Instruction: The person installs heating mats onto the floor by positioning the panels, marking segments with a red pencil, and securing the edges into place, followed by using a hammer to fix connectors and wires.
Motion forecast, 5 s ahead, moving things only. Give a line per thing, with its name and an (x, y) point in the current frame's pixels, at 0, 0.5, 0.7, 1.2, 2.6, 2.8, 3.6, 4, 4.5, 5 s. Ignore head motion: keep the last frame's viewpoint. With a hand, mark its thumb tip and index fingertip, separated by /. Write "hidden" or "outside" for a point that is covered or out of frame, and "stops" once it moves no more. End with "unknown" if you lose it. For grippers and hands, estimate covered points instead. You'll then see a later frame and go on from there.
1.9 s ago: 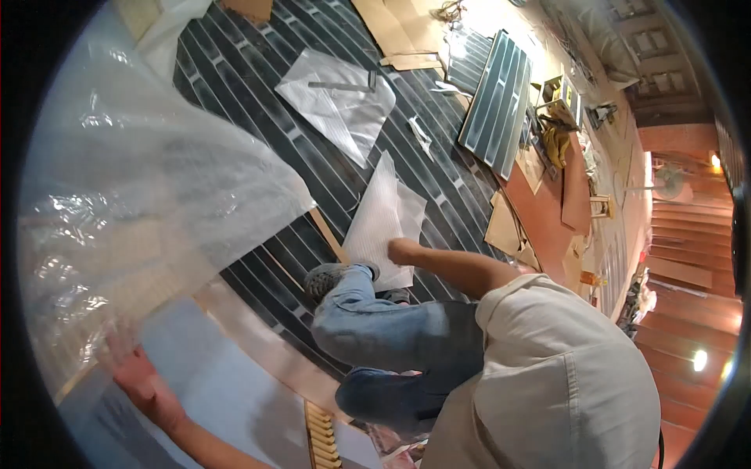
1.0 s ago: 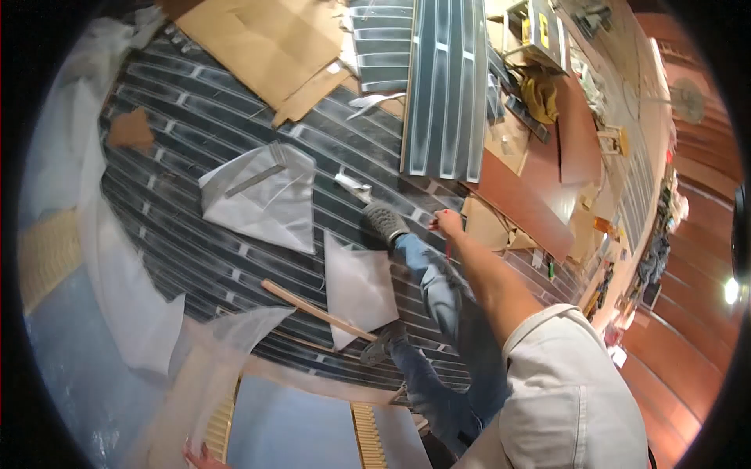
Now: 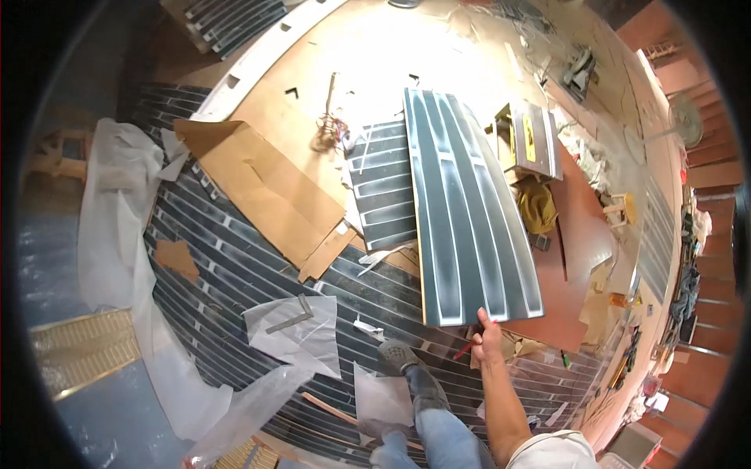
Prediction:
clear plastic sheet: (176, 440) outside outside (127, 461) (123, 444) (115, 449) (154, 445) stops
short striped panel with red-brown back: (469, 205) (529, 286) (508, 334) (464, 261) (74, 391) (81, 388) (117, 387) stops
red pencil: (465, 348) (581, 388) hidden hidden hidden hidden (143, 340) (222, 287) (221, 340) (254, 393)
left hand: (185, 447)/(189, 448) (165, 467)/(167, 460) (140, 454)/(144, 447) (83, 411)/(90, 407) unknown
right hand: (484, 312)/(487, 316) (632, 339)/(626, 356) (660, 371)/(647, 398) (707, 188)/(694, 246) unknown

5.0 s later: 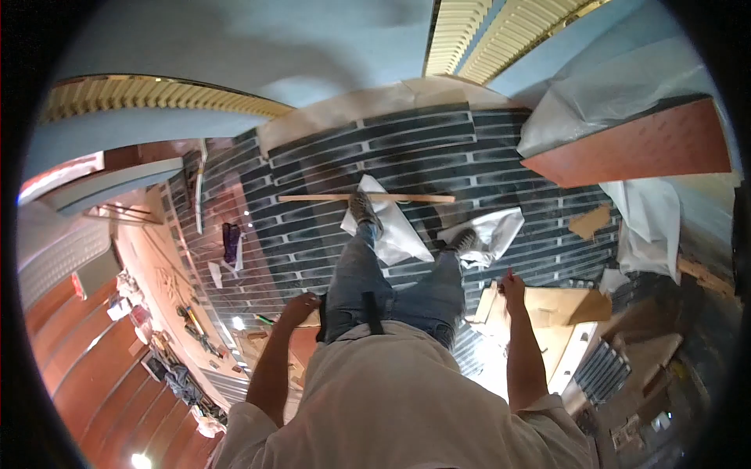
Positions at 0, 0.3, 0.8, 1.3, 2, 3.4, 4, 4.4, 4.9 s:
red pencil: (508, 278) (442, 232) (430, 160) (425, 184) stops
long dark striped floor panel: (361, 138) (361, 138) (361, 138) (391, 125) (385, 121) (370, 113) (340, 123) stops
left hand: (316, 304)/(315, 299) (249, 236)/(253, 231) (303, 165)/(302, 155) (333, 140)/(329, 129) (322, 123)/(316, 124) (292, 170)/(296, 164) (301, 152)/(303, 154) stops
right hand: (502, 273)/(500, 277) (438, 232)/(439, 232) (427, 159)/(431, 160) (472, 140)/(477, 143) (466, 110)/(470, 118) (474, 95)/(477, 98) (480, 93)/(483, 100) stops

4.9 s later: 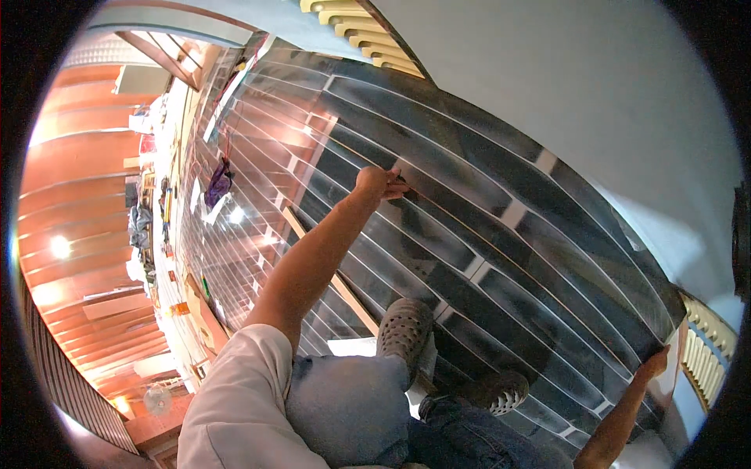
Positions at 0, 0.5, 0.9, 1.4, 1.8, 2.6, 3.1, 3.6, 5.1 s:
long dark striped floor panel: (505, 193) (509, 197) (504, 200) (541, 230) (572, 248) (591, 244) (588, 243) (593, 247) (575, 231)
left hand: (397, 167)/(398, 177) (401, 168)/(400, 183) (399, 179)/(382, 176) (374, 172)/(360, 148) (376, 165)/(357, 135) (371, 160)/(376, 153) (364, 153)/(371, 153) (376, 164)/(377, 162) (361, 145)/(371, 146)
right hand: (667, 343)/(659, 350) (664, 353)/(672, 343) (667, 339)/(662, 344) (663, 328)/(658, 341) (659, 332)/(649, 343) (662, 328)/(654, 339) (664, 321)/(655, 335) (663, 323)/(654, 335) (660, 328)/(654, 330)

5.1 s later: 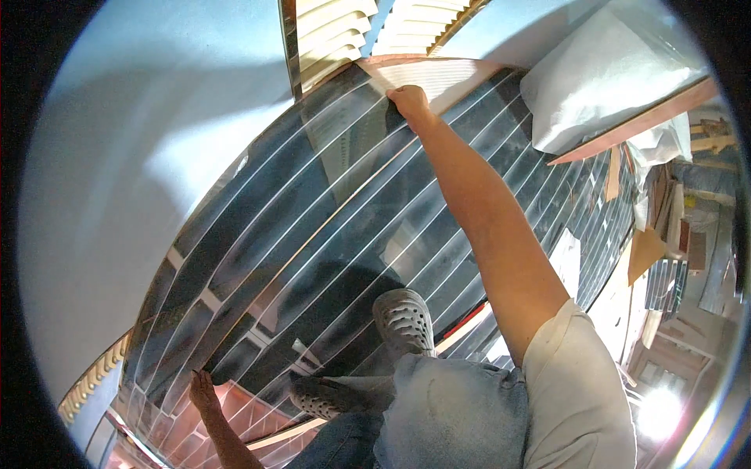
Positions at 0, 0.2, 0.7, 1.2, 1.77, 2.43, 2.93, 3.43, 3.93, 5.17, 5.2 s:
long dark striped floor panel: (258, 211) (263, 209) (261, 204) (257, 206) (260, 207) (261, 207) (259, 207) (257, 207) (246, 216) (264, 195) (265, 195)
right hand: (385, 91)/(391, 98) (387, 92)/(393, 100) (439, 103)/(437, 102) (411, 112)/(411, 108) (403, 105)/(406, 108) (403, 106)/(405, 109) (403, 105)/(407, 108) (402, 102)/(406, 107) (391, 91)/(400, 104) (377, 92)/(393, 109) (378, 93)/(394, 110)

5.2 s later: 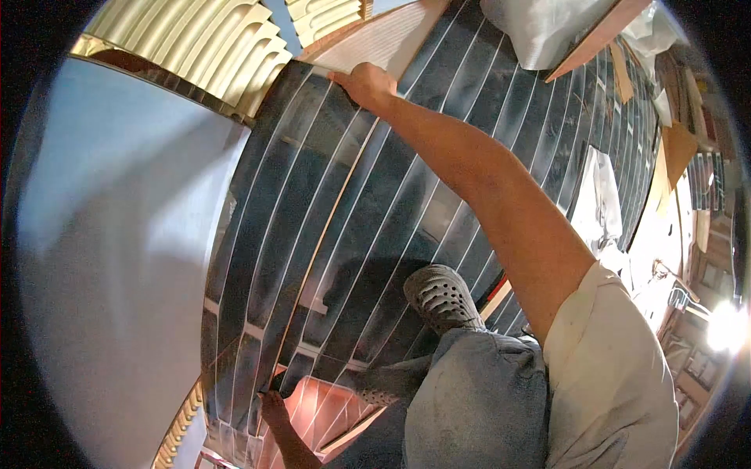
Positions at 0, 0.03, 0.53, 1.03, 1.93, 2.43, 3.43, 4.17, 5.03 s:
long dark striped floor panel: (270, 217) (270, 217) (275, 215) (270, 224) (264, 227) (274, 289) (270, 288) stops
left hand: (274, 397)/(268, 393) (275, 397)/(270, 393) (280, 397)/(273, 395) (275, 392)/(274, 389) (265, 394)/(258, 391) (229, 333)/(209, 333) (222, 336)/(205, 337) (216, 364)/(201, 368) (213, 370)/(201, 371)
right hand: (329, 78)/(356, 85) (331, 77)/(357, 85) (329, 77)/(353, 81) (321, 82)/(359, 80) (326, 77)/(341, 73) (368, 44)/(368, 36) (364, 60)/(376, 52) (368, 58)/(382, 51) (366, 48)/(385, 44)

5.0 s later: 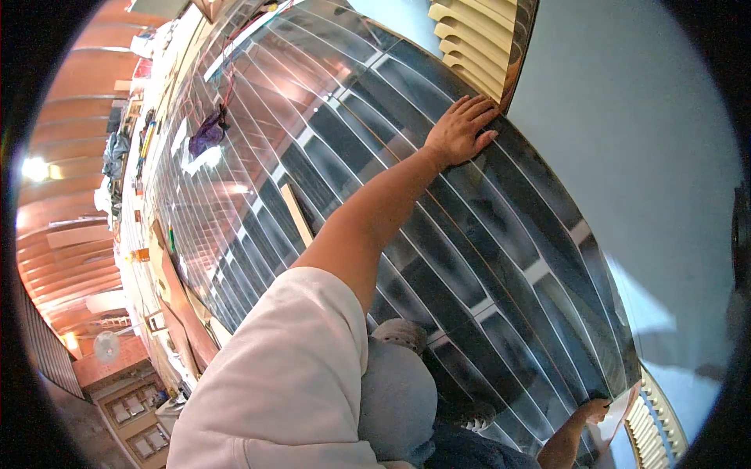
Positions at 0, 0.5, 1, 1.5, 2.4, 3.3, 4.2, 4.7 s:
red pencil: (434, 439) (434, 439) (434, 439) (434, 439) (434, 439) (434, 439) (418, 433) (523, 442)
long dark striped floor panel: (516, 234) (522, 249) (562, 286) (580, 304) (587, 316) stops
left hand: (497, 134)/(499, 107) (493, 122)/(495, 100) (461, 107)/(474, 90) (537, 241)/(559, 238) (578, 392)/(591, 390) (569, 389)/(578, 395) stops
right hand: (611, 400)/(605, 406) (599, 403)/(595, 403) (604, 390)/(609, 400) (604, 391)/(606, 402) (602, 396)/(604, 402) (435, 441)/(440, 446) (419, 434)/(417, 438) (522, 450)/(526, 449)

